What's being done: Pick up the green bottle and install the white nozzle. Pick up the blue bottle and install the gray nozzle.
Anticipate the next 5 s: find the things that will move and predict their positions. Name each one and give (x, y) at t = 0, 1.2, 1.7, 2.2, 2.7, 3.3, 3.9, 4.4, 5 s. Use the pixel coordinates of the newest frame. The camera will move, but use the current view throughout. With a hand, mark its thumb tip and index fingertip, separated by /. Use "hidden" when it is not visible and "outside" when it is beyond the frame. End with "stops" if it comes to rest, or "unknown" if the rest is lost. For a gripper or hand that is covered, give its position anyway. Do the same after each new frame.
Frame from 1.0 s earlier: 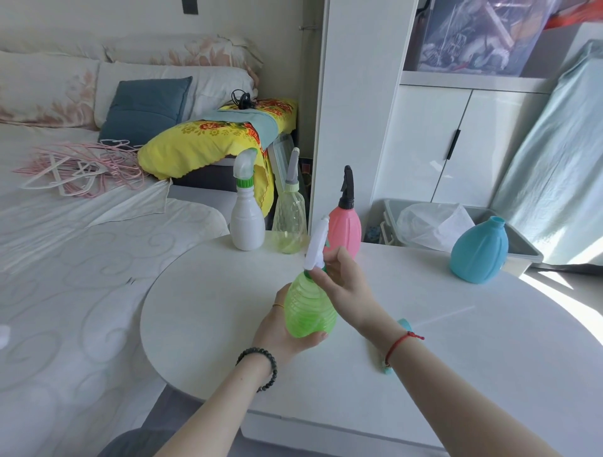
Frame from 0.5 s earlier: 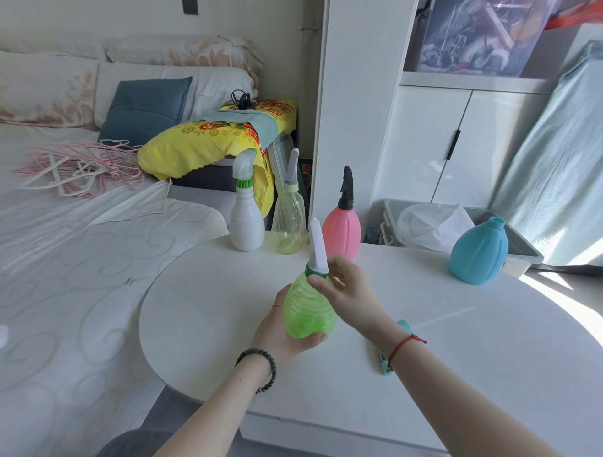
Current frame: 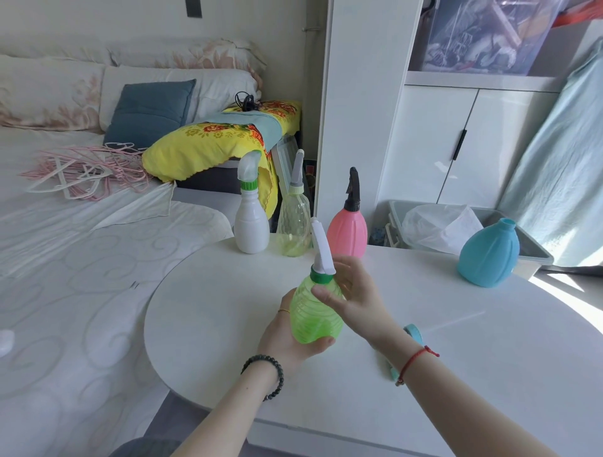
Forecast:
green ribbed bottle: (316, 311) (318, 314) (407, 249) (412, 241) stops
white spray nozzle: (321, 250) (324, 251) (412, 184) (415, 200) stops
blue bottle: (488, 254) (488, 254) (488, 254) (488, 254) (488, 254) (404, 252) (326, 314) stops
gray and teal spray nozzle: (394, 364) (394, 364) (394, 364) (394, 364) (394, 364) (394, 364) (401, 350) (438, 143) (335, 249)
left hand: (336, 339)/(308, 288) (337, 341)/(304, 288) (412, 274)/(381, 231) (412, 257)/(390, 235) (399, 270)/(371, 247) (415, 293)/(389, 238) (345, 340)/(314, 286) stops
right hand: (312, 288)/(322, 262) (320, 280)/(324, 259) (396, 254)/(414, 219) (402, 248)/(418, 227) (474, 236)/(537, 211) (390, 268)/(416, 219) (423, 343)/(397, 336) (408, 161)/(410, 145) (324, 266)/(322, 252)

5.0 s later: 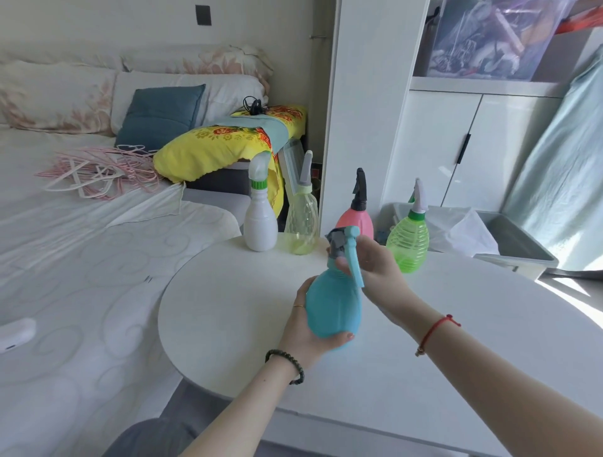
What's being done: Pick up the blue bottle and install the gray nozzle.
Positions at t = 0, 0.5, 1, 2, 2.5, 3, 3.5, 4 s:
blue bottle: (333, 305) (334, 309) (335, 307) (337, 307) (342, 309) (351, 321) (407, 312) (470, 254)
gray and teal spray nozzle: (343, 245) (337, 255) (330, 246) (337, 251) (345, 253) (362, 256) (417, 250) (487, 202)
left hand: (355, 336)/(327, 280) (356, 337)/(328, 282) (355, 338)/(327, 282) (359, 339)/(329, 281) (365, 343)/(321, 283) (353, 324)/(341, 283) (401, 298)/(389, 272) (465, 261)/(452, 243)
right hand: (333, 259)/(331, 246) (328, 275)/(358, 252) (338, 250)/(331, 232) (325, 244)/(344, 241) (335, 243)/(342, 248) (376, 259)/(364, 229) (395, 339)/(426, 294) (461, 263)/(487, 236)

